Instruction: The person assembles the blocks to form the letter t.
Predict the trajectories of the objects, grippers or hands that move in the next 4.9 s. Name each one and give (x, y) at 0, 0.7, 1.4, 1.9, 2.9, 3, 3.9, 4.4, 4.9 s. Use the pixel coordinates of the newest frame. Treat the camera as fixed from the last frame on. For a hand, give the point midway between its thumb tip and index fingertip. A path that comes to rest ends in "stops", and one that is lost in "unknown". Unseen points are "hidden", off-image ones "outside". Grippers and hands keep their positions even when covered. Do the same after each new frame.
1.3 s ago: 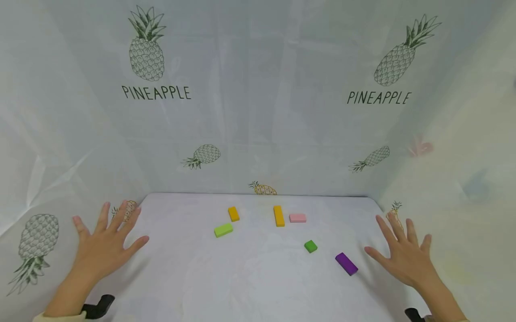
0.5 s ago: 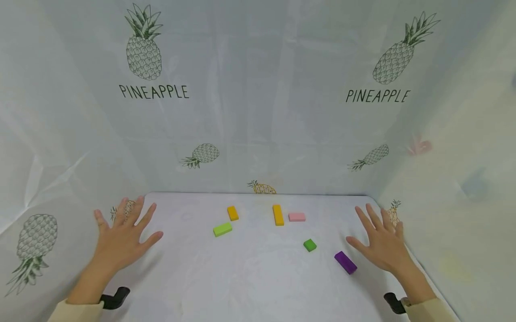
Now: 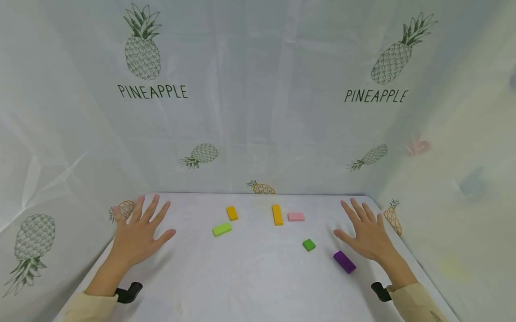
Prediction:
left hand: (169, 220) (189, 220) (204, 224) (212, 226) (223, 231) (222, 232) (222, 233) (222, 232) (226, 234)
right hand: (342, 219) (326, 212) (312, 212) (306, 214) (299, 219) stops

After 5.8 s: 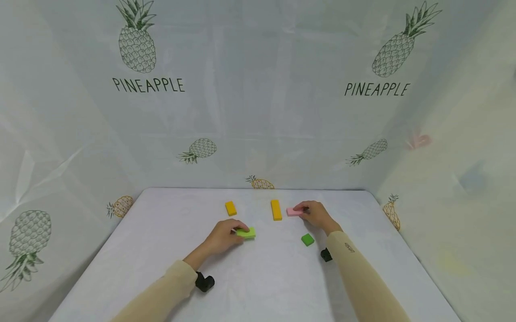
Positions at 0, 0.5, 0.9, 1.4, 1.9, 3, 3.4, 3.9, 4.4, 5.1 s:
light green block: (246, 233) (253, 237) stops
pink block: (295, 212) (295, 212) (295, 212) (294, 212) (293, 212) (294, 215) (292, 222) (285, 232) (274, 237) (272, 238)
left hand: (247, 239) (253, 243) stops
right hand: (299, 215) (298, 215) (299, 215) (298, 215) (299, 215) (298, 218) (295, 226) (289, 236) (277, 241) (274, 242)

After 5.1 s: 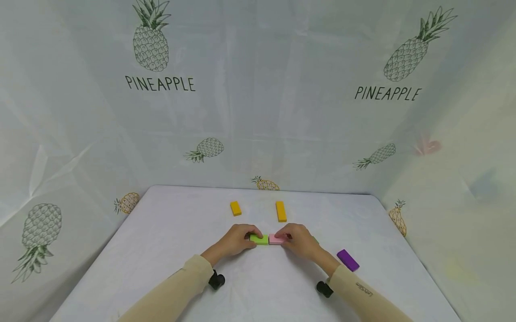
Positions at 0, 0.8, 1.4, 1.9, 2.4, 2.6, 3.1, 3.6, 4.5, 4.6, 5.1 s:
left hand: (260, 245) (260, 245) (260, 245) (260, 245) (260, 245) (260, 245) (261, 244) (250, 224) (235, 213) stops

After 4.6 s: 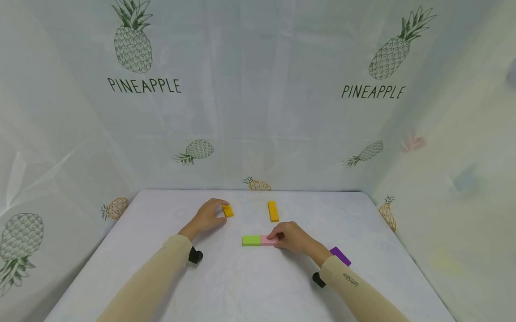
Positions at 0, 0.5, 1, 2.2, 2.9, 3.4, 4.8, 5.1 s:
short orange block: (227, 210) (228, 210) (228, 210) (231, 212) (245, 215) (254, 220) (258, 225) (258, 225)
left hand: (226, 214) (226, 215) (227, 215) (230, 217) (246, 220) (255, 225) (259, 231) (259, 229)

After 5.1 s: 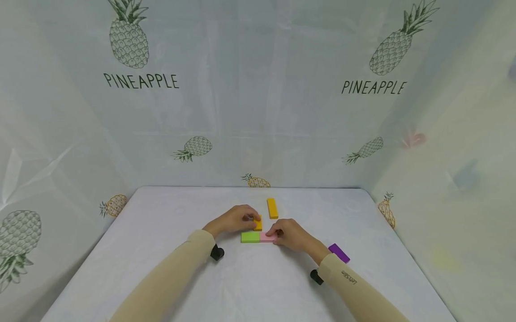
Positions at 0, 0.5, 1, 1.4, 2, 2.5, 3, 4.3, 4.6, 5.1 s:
left hand: (258, 226) (259, 224) (259, 224) (261, 226) (261, 226) (261, 226) (261, 227) (261, 227) (261, 224) (266, 211)

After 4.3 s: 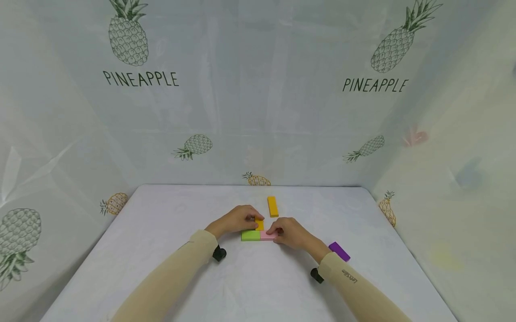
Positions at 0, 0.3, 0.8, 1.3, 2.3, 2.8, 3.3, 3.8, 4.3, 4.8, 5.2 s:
long orange block: (272, 207) (272, 207) (272, 207) (272, 207) (271, 204) (271, 204) (271, 204) (270, 204) (265, 201) (258, 200) (254, 204)
left hand: (262, 225) (261, 222) (266, 210) (272, 209) (273, 209) (273, 209) (272, 210) (271, 209) (267, 208) (259, 208) (254, 212)

